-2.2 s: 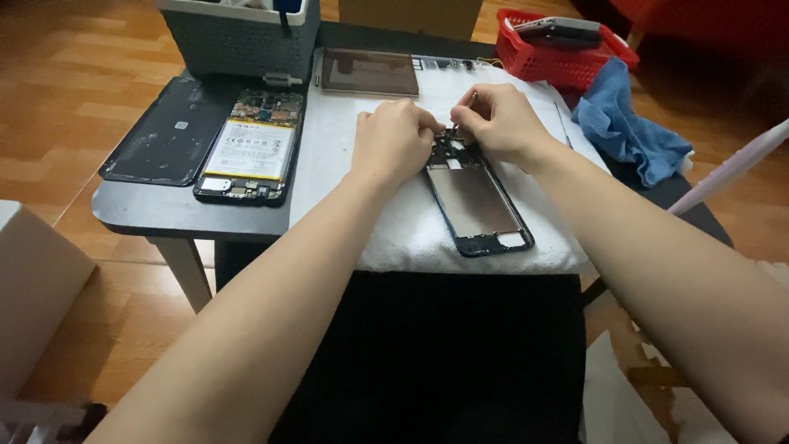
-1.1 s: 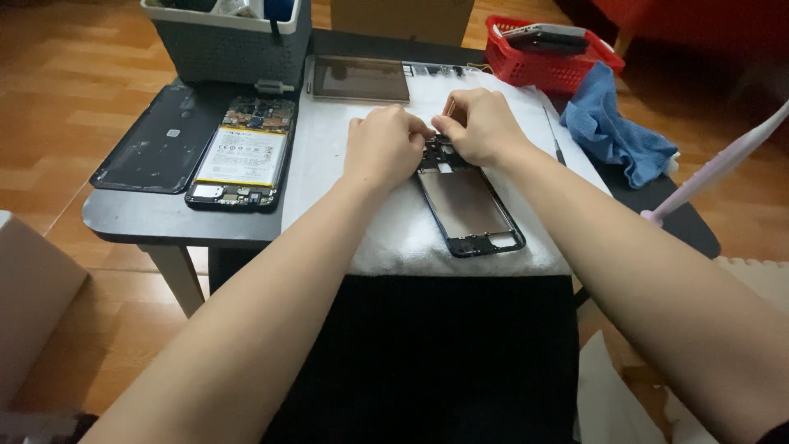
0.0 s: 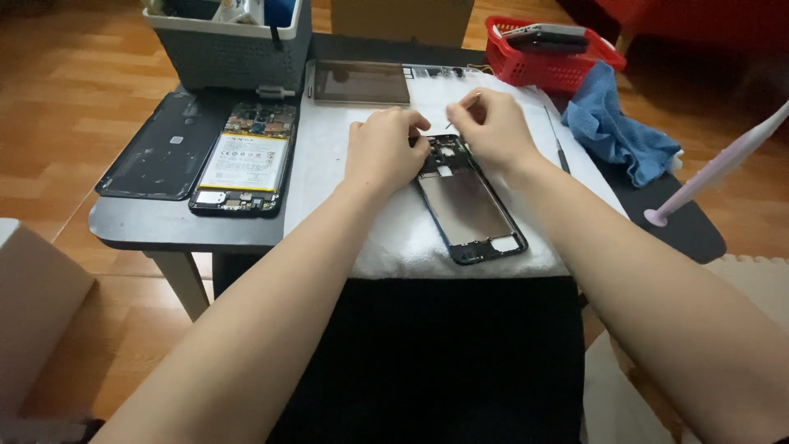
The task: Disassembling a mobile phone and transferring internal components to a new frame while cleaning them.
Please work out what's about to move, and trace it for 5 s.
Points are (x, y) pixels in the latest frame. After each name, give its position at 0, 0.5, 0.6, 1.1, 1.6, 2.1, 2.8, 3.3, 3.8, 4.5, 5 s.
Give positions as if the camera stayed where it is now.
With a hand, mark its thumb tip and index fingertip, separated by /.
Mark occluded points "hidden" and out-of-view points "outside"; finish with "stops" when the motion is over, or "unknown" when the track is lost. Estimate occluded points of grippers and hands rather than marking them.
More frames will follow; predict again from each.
black phone mid-frame with silver plate: (466, 200) (463, 199) (461, 190) (452, 180) (452, 164) (439, 143) (445, 158) stops
thin cotton swab: (465, 109) (506, 114) (512, 112) (516, 111) (515, 110) (526, 107) (539, 102) hidden hidden hidden hidden
left hand: (419, 139)/(427, 129) (420, 137)/(425, 134) (413, 126)/(420, 120) (400, 115)/(396, 109) (405, 114)/(402, 105) (364, 98)/(389, 96) (378, 115)/(390, 132) (387, 126)/(397, 124) stops
right hand: (449, 108)/(453, 114) (496, 108)/(491, 105) (505, 104)/(500, 101) (510, 102)/(504, 100) (512, 101)/(506, 100) (528, 99)/(522, 97) (546, 85)/(535, 102) (649, 9)/(638, 12) (624, 29)/(616, 27) (572, 134)/(565, 127) (558, 37)/(544, 23)

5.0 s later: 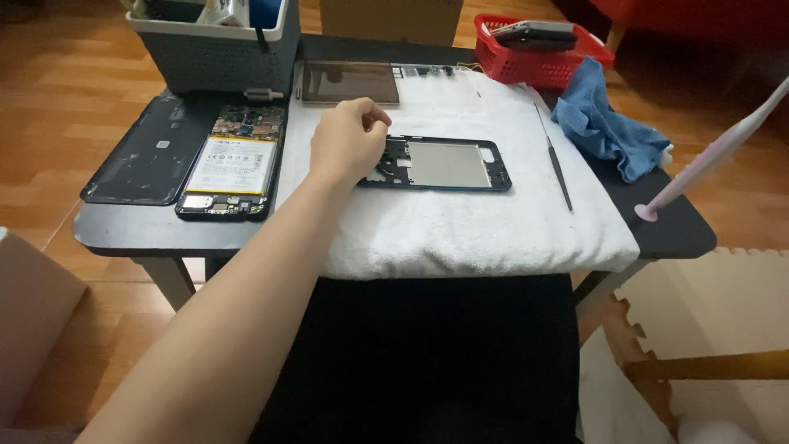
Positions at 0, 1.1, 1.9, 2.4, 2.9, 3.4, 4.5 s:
thin cotton swab: hidden (446, 122) (439, 128) (441, 125) (439, 128) (497, 74) (475, 59)
left hand: (375, 129)/(389, 124) (352, 114)/(381, 107) (394, 88)/(392, 132) (395, 94)/(388, 137) (393, 98)/(392, 148) (370, 75)/(393, 111) (377, 73)/(380, 122)
right hand: (547, 36)/(533, 23) (432, 108)/(433, 122) (428, 114)/(422, 130) (434, 106)/(425, 130) (431, 109)/(424, 135) (491, 82)/(482, 84) (469, 67)/(469, 66)

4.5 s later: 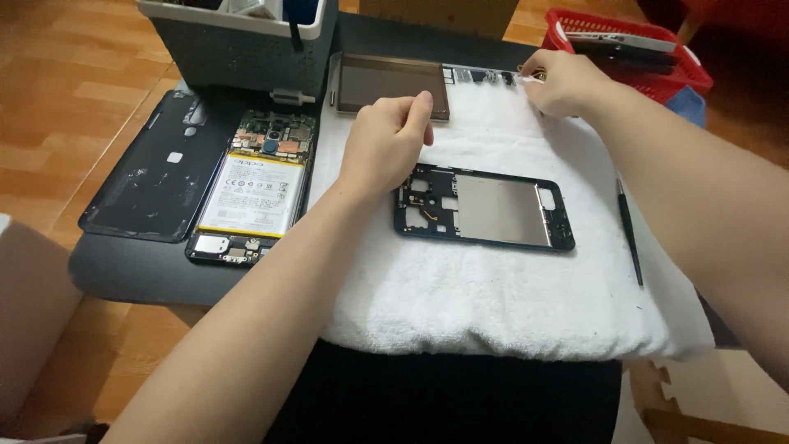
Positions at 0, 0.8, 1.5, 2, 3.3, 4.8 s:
thin cotton swab: (531, 70) (526, 73) (524, 72) (510, 54) (455, 160) (477, 166)
left hand: (425, 95)/(422, 149) (426, 102)/(424, 152) (423, 107)/(422, 154) (425, 108)/(423, 155) (423, 181)/(432, 153) (408, 190)/(417, 179)
right hand: (524, 80)/(523, 76) (518, 81)/(520, 80) (516, 85)/(524, 85) (496, 74)/(503, 79) (434, 189)/(444, 189) (443, 177)/(440, 177)

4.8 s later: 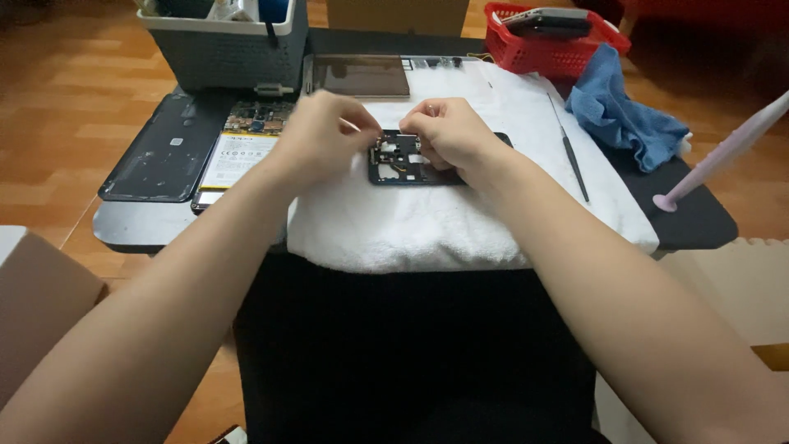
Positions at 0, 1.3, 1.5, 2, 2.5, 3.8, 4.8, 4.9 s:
left hand: (374, 139)/(381, 131) (381, 155)/(380, 151) (380, 162)/(381, 156) (379, 158)/(379, 160) (384, 159)/(376, 172) (393, 181)/(388, 175) stops

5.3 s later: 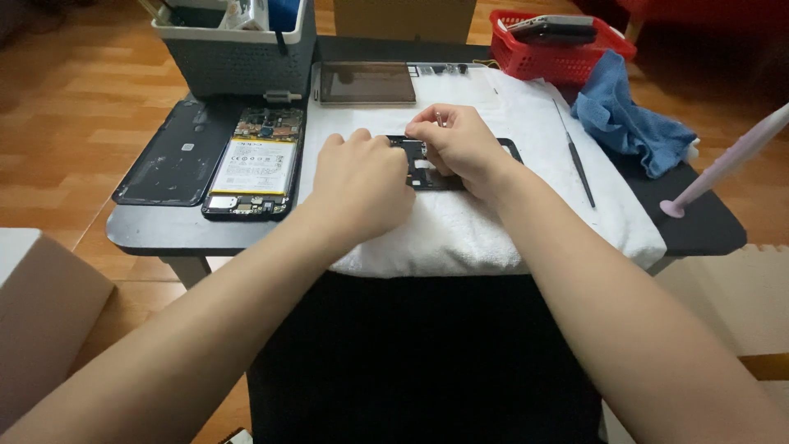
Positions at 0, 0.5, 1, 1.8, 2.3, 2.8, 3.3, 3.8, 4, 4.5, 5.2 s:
left hand: (393, 186)/(391, 179) (381, 176)/(392, 168) (380, 186)/(387, 171) (382, 154)/(385, 151) (377, 149)/(384, 142) (382, 149)/(385, 139) (387, 151)/(380, 135) (374, 156)/(381, 145) (377, 149)/(378, 141) (391, 158)/(375, 151) (399, 155)/(381, 151)
right hand: (408, 132)/(407, 131) (405, 130)/(408, 131) (404, 129)/(405, 130) (402, 129)/(403, 129) (405, 127)/(408, 127) (404, 129)/(408, 129) (405, 130)/(408, 130) (402, 131)/(405, 131) (404, 131)/(407, 131) (402, 137)/(400, 143) (403, 150)/(399, 160)

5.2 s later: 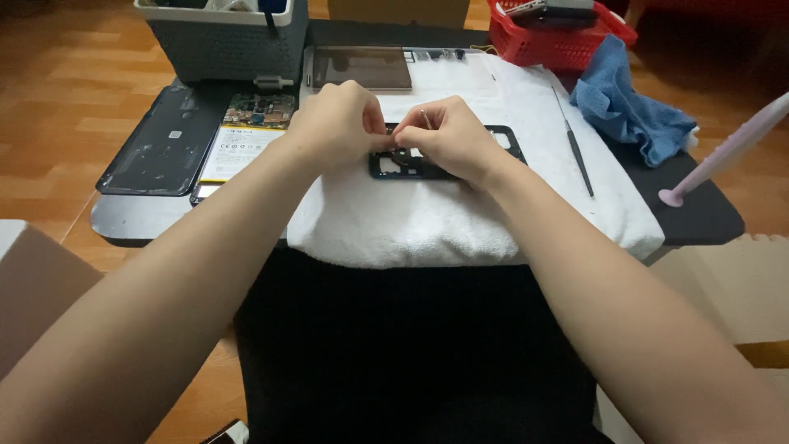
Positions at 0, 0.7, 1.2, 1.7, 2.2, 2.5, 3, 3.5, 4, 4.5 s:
left hand: (396, 143)/(377, 139) (393, 150)/(385, 147) (380, 151)/(386, 138) (382, 149)/(387, 138) (384, 143)/(381, 143) (392, 160)/(378, 161) (397, 187)/(389, 154) (398, 182)/(387, 154) (405, 189)/(384, 166) (399, 182)/(388, 164)
right hand: (400, 138)/(396, 148) (405, 142)/(412, 155) (391, 145)/(389, 151) (397, 135)/(392, 135) (397, 130)/(393, 131) stops

